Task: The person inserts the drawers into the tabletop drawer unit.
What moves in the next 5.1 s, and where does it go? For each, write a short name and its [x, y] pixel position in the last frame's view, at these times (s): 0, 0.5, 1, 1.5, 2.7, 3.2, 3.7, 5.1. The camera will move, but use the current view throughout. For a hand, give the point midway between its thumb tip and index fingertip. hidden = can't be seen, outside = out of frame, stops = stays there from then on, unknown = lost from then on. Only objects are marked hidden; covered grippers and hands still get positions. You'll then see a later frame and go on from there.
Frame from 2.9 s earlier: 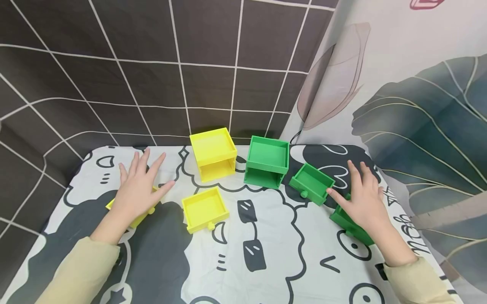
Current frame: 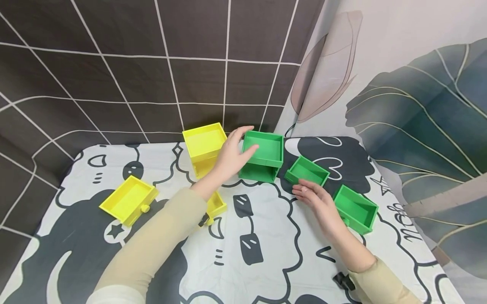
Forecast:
green drawer with knob: [307, 172] [307, 172] [307, 172] [307, 172] [309, 175] [309, 174] [310, 180] [273, 191]
left hand: [259, 136] [258, 134] [254, 135] [254, 138] [253, 147] stops
right hand: [304, 185] [303, 189] [305, 190] [307, 187] [311, 184] [313, 184] [318, 195] [283, 209]

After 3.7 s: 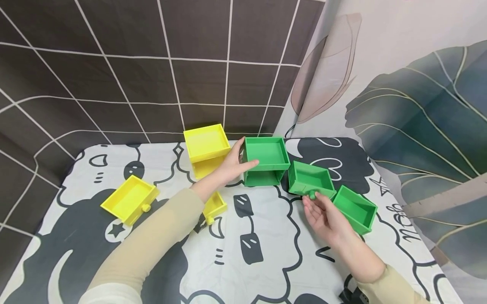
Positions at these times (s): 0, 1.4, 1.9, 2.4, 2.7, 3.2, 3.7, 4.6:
green drawer with knob: [310, 180] [274, 191] [270, 188] [270, 186] [269, 183] [267, 176] stops
right hand: [318, 195] [283, 209] [278, 204] [278, 201] [274, 197] [273, 183] [272, 175] [289, 191]

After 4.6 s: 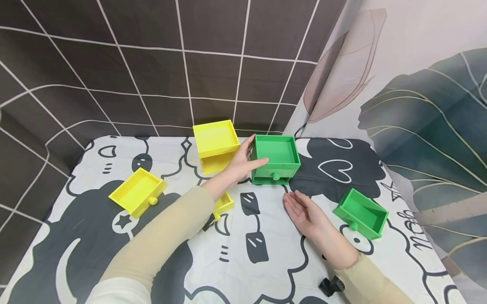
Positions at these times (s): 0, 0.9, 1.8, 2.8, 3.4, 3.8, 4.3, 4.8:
green drawer with knob: [361, 213] [361, 213] [361, 213] [360, 213] [346, 210] [328, 207] [310, 205] [289, 203]
right hand: [298, 192] [328, 214] [351, 226] [357, 225] [345, 223] [330, 222] [311, 222] [291, 221]

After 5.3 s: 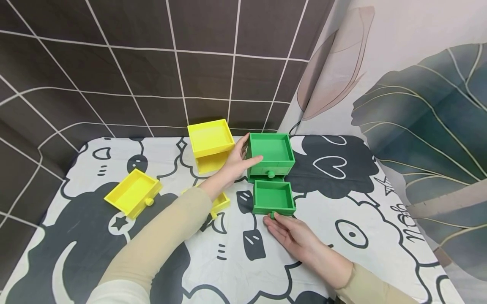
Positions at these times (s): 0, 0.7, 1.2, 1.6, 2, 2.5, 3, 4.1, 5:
green drawer with knob: [273, 197] [267, 192] [270, 190] [270, 189] [270, 186] [268, 182] [267, 178] stops
right hand: [275, 215] [269, 208] [274, 206] [272, 205] [273, 198] [272, 188] [271, 181] [277, 186] [281, 177]

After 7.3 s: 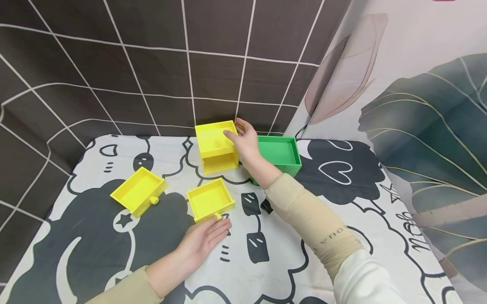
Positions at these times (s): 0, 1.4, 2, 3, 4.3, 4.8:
yellow drawer with knob: [211, 200] [204, 199] [209, 186] [214, 178] [216, 174] [217, 170]
left hand: [222, 218] [211, 216] [215, 204] [220, 195] [222, 187] [223, 177]
right hand: [234, 124] [238, 136] stops

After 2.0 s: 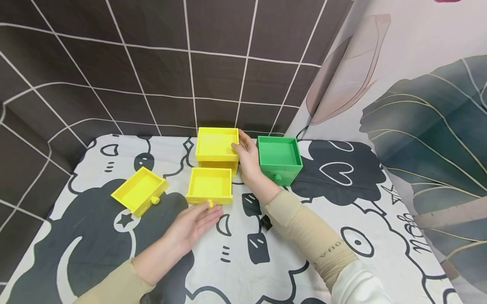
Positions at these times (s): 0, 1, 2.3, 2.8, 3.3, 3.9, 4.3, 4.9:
yellow drawer with knob: [210, 186] [216, 178] [217, 174] [218, 170] [218, 164] stops
left hand: [215, 205] [221, 195] [223, 188] [224, 177] [222, 166] [221, 168] [212, 181] [194, 196]

